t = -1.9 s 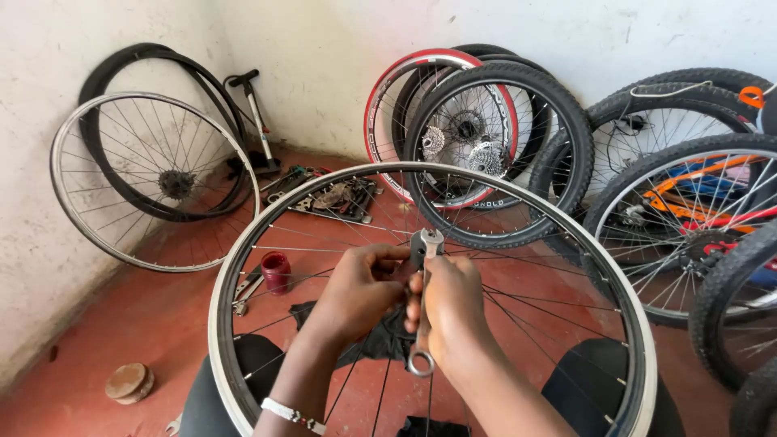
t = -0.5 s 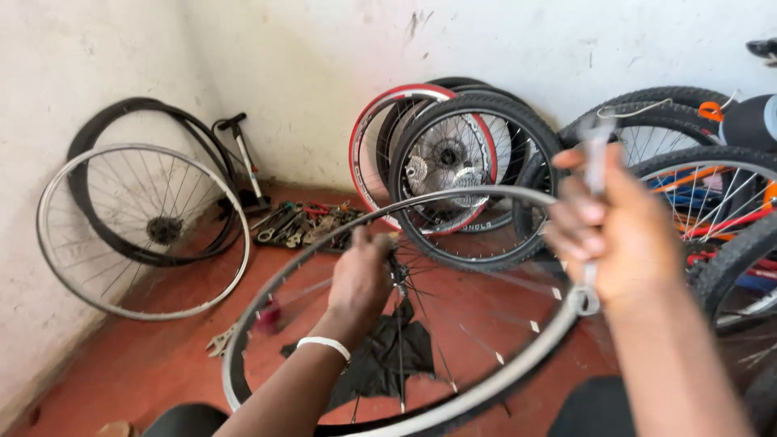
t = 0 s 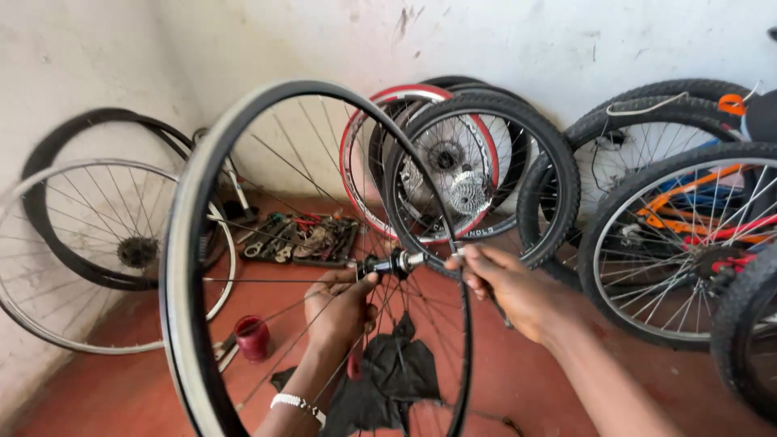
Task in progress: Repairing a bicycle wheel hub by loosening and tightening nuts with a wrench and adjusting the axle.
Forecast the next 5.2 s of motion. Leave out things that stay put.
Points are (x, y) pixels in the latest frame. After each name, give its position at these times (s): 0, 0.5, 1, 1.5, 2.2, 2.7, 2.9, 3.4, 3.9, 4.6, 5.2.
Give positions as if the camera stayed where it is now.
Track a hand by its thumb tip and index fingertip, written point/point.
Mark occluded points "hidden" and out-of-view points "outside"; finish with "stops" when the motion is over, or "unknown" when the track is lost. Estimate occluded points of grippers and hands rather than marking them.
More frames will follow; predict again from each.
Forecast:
black and silver rimmed bicycle wheel: (358, 269) (358, 274) (356, 276) (355, 273) (356, 268) (438, 365) (442, 381) (442, 395) (442, 393) (446, 386) (435, 401)
silver combination wrench: (482, 286) (459, 260) (459, 268) (459, 268) (469, 271) outside (618, 205) (474, 297) (486, 305) (472, 307) (487, 317)
cone wrench with red handle: (357, 340) (364, 343) (357, 346) (359, 347) (359, 350) (370, 351) (375, 352) (386, 353) (378, 342) (382, 349) (366, 369)
left hand: (370, 275)/(359, 278) (379, 274)/(370, 279) (381, 282)/(371, 281) (383, 278)/(371, 280) (374, 269)/(362, 271) (408, 329)/(416, 299) (418, 357)/(435, 316) (415, 351)/(428, 336) (399, 343)/(416, 326) (393, 353)/(420, 322) (386, 369)/(410, 342)
right hand: (472, 250)/(458, 263) (447, 248)/(434, 253) (447, 249)/(435, 261) (449, 251)/(440, 262) (456, 252)/(449, 267) outside (633, 198)/(605, 188) (446, 316)/(445, 300) (443, 312)/(446, 307) (440, 308)/(455, 312) (442, 316)/(438, 310)

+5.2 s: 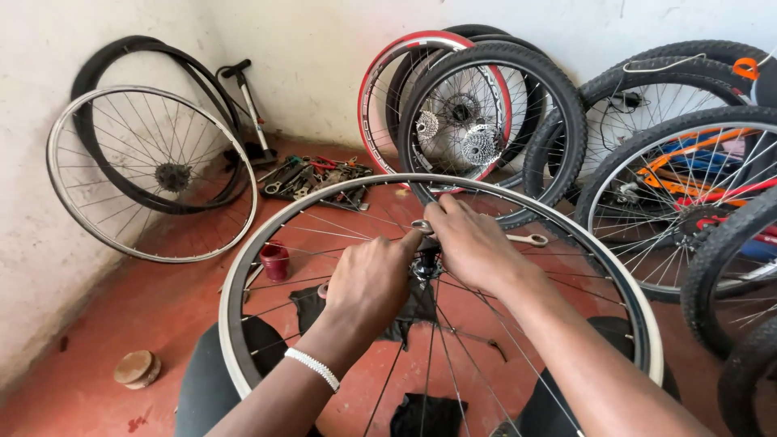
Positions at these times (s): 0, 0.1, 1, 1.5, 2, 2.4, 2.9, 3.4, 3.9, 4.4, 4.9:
silver combination wrench: (480, 233) (480, 235) (479, 220) (465, 208) (457, 191) (456, 192) (491, 226) (495, 261) (504, 268) (473, 282) (453, 279)
left hand: (390, 267)/(412, 247) (389, 264)/(412, 245) (414, 256)/(413, 247) (414, 259)/(408, 257) (413, 253)/(410, 252) (412, 254)/(412, 248) (411, 255)/(412, 251) (419, 255)/(407, 252) (428, 252)/(396, 262) (431, 252)/(401, 270) (420, 247)/(388, 262)
right hand: (441, 232)/(437, 227) (439, 232)/(436, 226) (442, 204)/(457, 231) (427, 209)/(448, 229) (423, 214)/(430, 227) (426, 216)/(436, 227) (435, 218)/(459, 244) (467, 259)/(469, 265) (503, 260)/(517, 273) (476, 279)/(473, 282) (455, 269)/(443, 281)

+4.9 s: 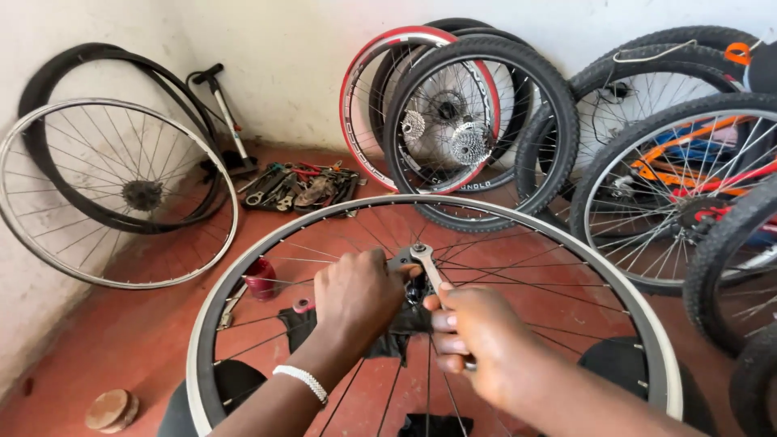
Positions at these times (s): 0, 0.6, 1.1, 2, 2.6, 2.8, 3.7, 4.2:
black and silver rimmed bicycle wheel: (425, 316) (419, 309) (416, 306) (422, 313) (410, 309) (417, 300) (412, 311) (437, 284)
silver combination wrench: (446, 301) (485, 291) (462, 291) (438, 300) (426, 291) (475, 300) (459, 307) (465, 314)
cone wrench with red handle: (361, 280) (356, 280) (356, 281) (354, 284) (352, 280) (362, 262) (310, 240) (388, 265)
left hand: (408, 266)/(374, 285) (405, 262)/(374, 282) (407, 261)/(374, 284) (407, 263)/(366, 298) (397, 264)/(354, 295) (400, 262)/(355, 285) (332, 253)/(322, 261) (414, 273)/(394, 287)
right hand: (447, 290)/(435, 303) (489, 278)/(483, 305) (463, 277)/(459, 297) (438, 287)/(432, 300) (426, 279)/(420, 291) (471, 275)/(468, 302) (447, 305)/(439, 329) (446, 352)/(456, 339)

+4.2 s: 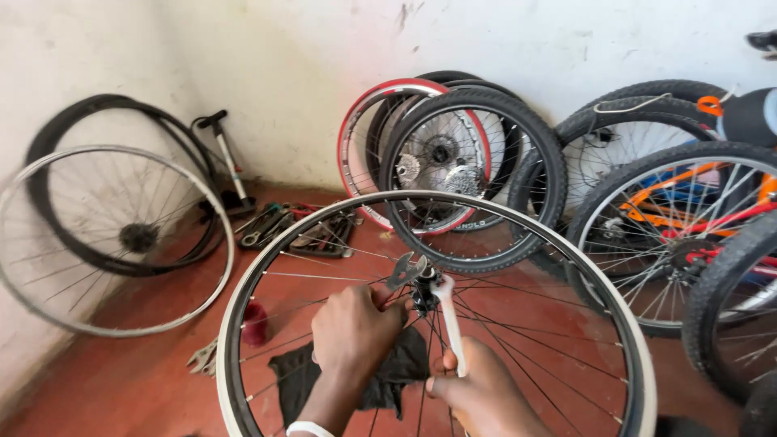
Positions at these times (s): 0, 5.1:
black and silver rimmed bicycle wheel: (429, 316) (529, 270)
silver combination wrench: (456, 346) (526, 266)
cone wrench with red handle: (379, 297) (450, 353)
left hand: (405, 306)/(384, 320) (475, 364)/(477, 362)
right hand: (438, 387)/(448, 373) (535, 264)/(537, 261)

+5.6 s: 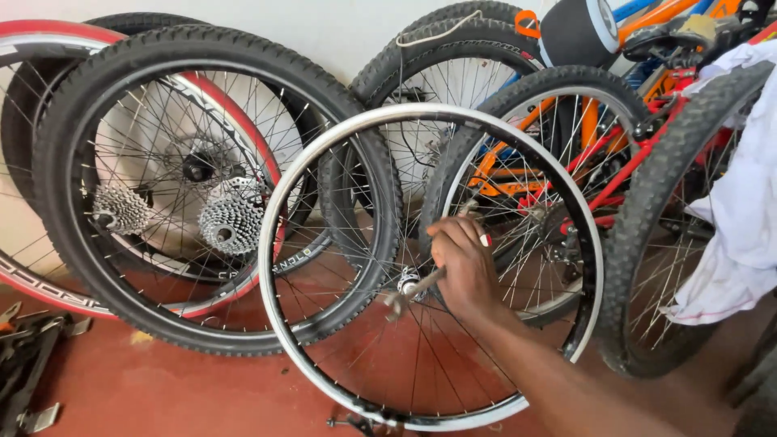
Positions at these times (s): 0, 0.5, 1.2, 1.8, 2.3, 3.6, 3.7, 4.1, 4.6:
black and silver rimmed bicycle wheel: (427, 269) (457, 272) hidden hidden hidden hidden hidden hidden hidden
silver bicycle wheel with sprockets: hidden hidden outside (341, 236) hidden hidden hidden hidden hidden
silver combination wrench: (435, 278) (439, 302) (424, 321) outside outside hidden hidden hidden hidden
cone wrench with red handle: (370, 420) (371, 422) (411, 314) outside outside hidden hidden hidden hidden
right hand: (440, 251)/(445, 262) (439, 293)/(440, 295) (417, 299)/(423, 339) outside outside unknown

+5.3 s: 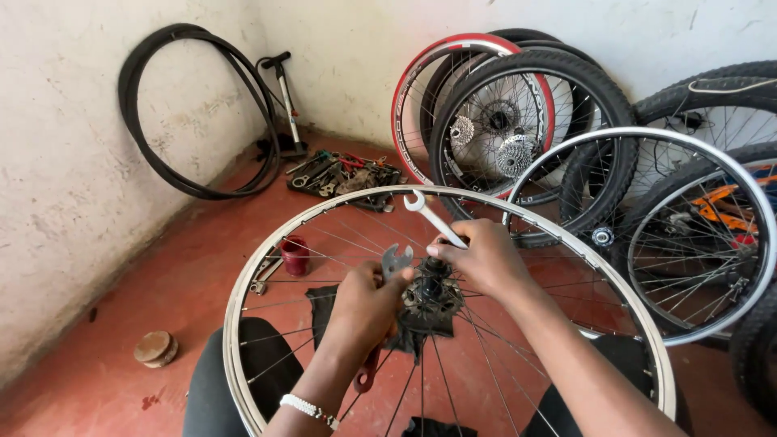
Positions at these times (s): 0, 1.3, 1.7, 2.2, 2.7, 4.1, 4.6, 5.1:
silver bicycle wheel with sprockets: (437, 316) (438, 316) (440, 300) (437, 300) (441, 302) (435, 289) stops
silver combination wrench: (449, 233) (439, 236) (469, 292) (443, 298) (434, 302) (360, 218) (514, 254) (380, 208)
cone wrench with red handle: (381, 316) (375, 282) (383, 275) (382, 275) (383, 272) (376, 275) (385, 273) (384, 273)
left hand: (408, 277)/(394, 279) (416, 279)/(402, 276) (424, 265)/(409, 256) (423, 268)/(405, 270) (416, 266)/(393, 272) (403, 273)/(386, 279) (421, 260)/(388, 271) (423, 264)/(379, 247)
right hand: (437, 251)/(442, 248) (434, 246)/(432, 245) (468, 260)/(449, 280) (445, 276)/(428, 290) (436, 278)/(421, 289) (339, 224)/(344, 226) (516, 263)/(512, 250) (379, 209)/(372, 204)

